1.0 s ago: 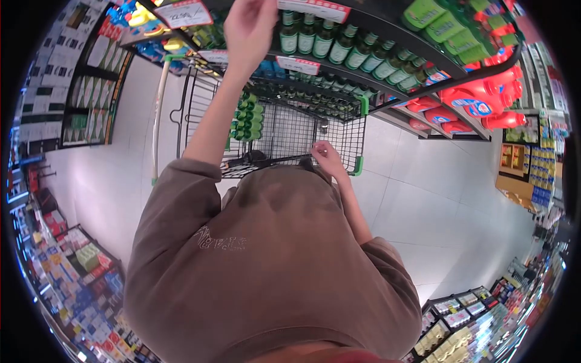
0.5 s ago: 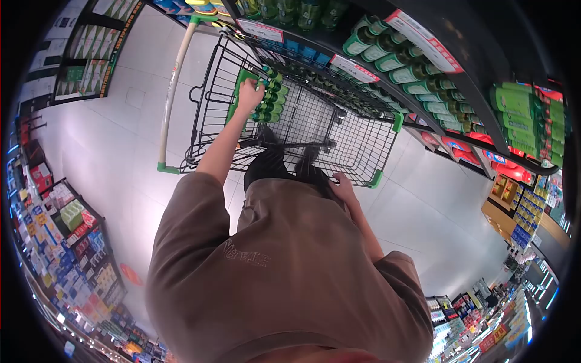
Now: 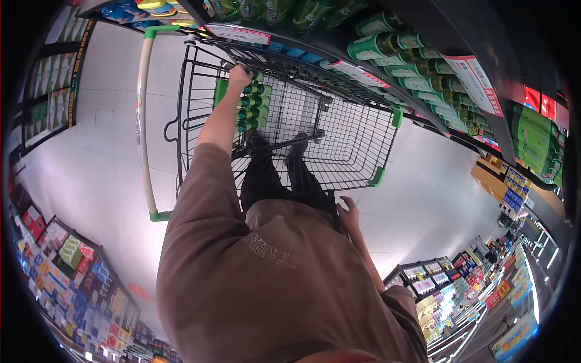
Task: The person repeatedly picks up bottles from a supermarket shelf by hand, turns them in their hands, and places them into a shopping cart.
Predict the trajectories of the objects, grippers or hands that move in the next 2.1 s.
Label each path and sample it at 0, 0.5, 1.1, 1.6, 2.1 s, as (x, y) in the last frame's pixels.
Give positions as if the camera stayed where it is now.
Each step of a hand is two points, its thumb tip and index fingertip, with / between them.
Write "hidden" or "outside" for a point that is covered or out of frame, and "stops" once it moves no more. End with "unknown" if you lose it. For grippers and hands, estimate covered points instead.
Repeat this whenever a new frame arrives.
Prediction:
green glass bottle with light green label: (251, 77) (255, 75) (264, 81) (359, 209) (420, 277)
left hand: (252, 74)/(244, 66) (253, 72)/(248, 66) (266, 76)/(259, 70) (401, 235)/(388, 224) (427, 261)/(431, 227)
right hand: (337, 204)/(341, 197) (336, 208)/(338, 202) (342, 194)/(344, 188) (340, 204)/(365, 170) (414, 289)/(398, 291)

